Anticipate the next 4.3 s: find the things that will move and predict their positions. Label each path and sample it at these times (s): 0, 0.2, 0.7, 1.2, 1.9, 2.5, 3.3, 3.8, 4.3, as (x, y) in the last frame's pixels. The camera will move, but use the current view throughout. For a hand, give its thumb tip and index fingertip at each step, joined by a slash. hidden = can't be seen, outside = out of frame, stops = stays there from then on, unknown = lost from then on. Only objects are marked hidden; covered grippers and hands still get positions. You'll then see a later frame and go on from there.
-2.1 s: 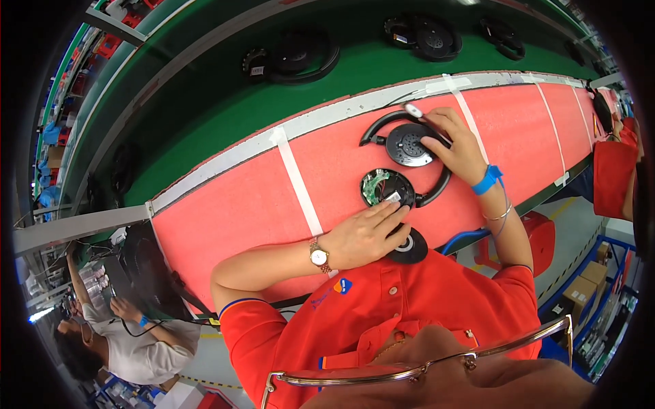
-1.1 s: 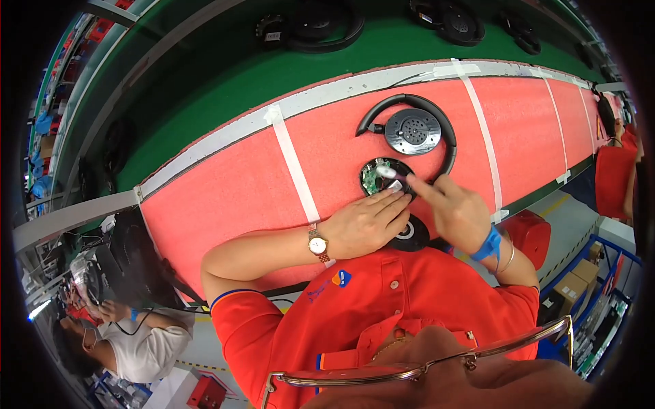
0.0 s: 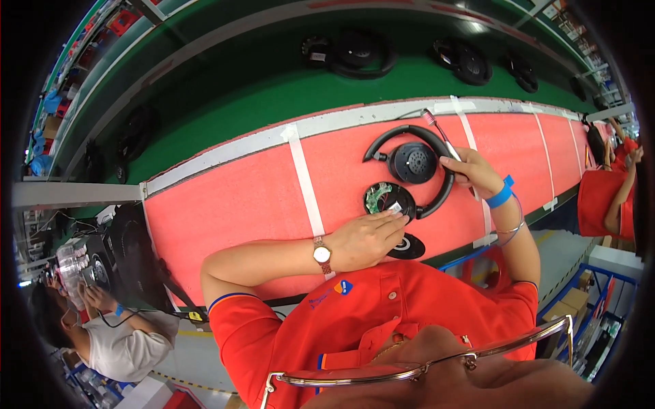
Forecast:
pink and white toothbrush: (444, 141) (451, 117) (328, 80) (298, 84) (340, 110) (364, 79) (471, 136) (447, 126) (412, 185)
black headphones with open earcup: (409, 179) (392, 146) (274, 82) (244, 82) (285, 75) stops
black headphones with open earcup: (135, 133) (135, 133) (135, 133) (135, 133) (145, 126) (188, 51) (401, 170) (412, 166) (394, 169)
left hand: (385, 246)/(402, 232) (371, 214)/(388, 200) (268, 122)/(264, 110) (268, 99)/(250, 79) (172, 126)/(156, 129) (266, 77)/(245, 70) (305, 109)/(363, 133) (372, 201)/(390, 190) (381, 241)/(394, 230)
right hand: (444, 159)/(448, 165) (435, 141)/(436, 133) (312, 105)/(320, 95) (281, 82)/(280, 86) (325, 111)/(317, 108) (361, 59)/(335, 63) (457, 166)/(435, 148) (437, 149)/(426, 140) (430, 195)/(416, 175)

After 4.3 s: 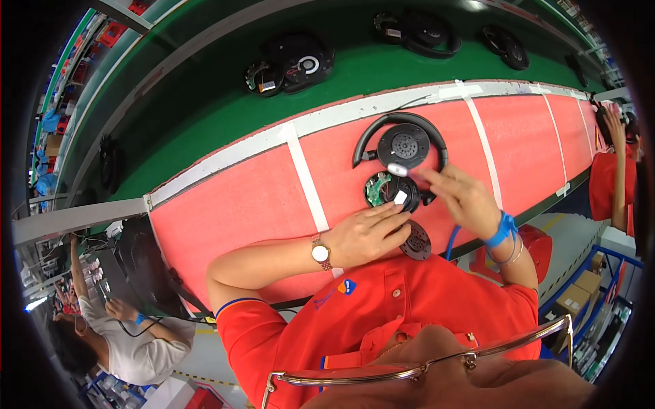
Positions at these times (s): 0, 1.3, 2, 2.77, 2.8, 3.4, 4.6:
pink and white toothbrush: (422, 179) (453, 158) (438, 113) (318, 51) (318, 50) (298, 76) (334, 124)
black headphones with open earcup: (401, 164) (398, 171) (388, 168) (250, 76) (251, 75) (230, 88) (250, 85)
black headphones with open earcup: (108, 162) (108, 162) (108, 162) (108, 162) (108, 162) (108, 162) (134, 124)
left hand: (392, 238)/(405, 226) (395, 246)/(405, 233) (390, 233)/(407, 220) (261, 119)/(264, 115) (259, 120)/(261, 117) (264, 95)/(238, 76) (163, 114)/(149, 124)
right hand: (440, 188)/(425, 168) (453, 176)/(448, 154) (426, 130)/(422, 124) (292, 67)/(304, 59) (293, 65)/(304, 60) (280, 69)/(281, 69) (316, 127)/(309, 135)

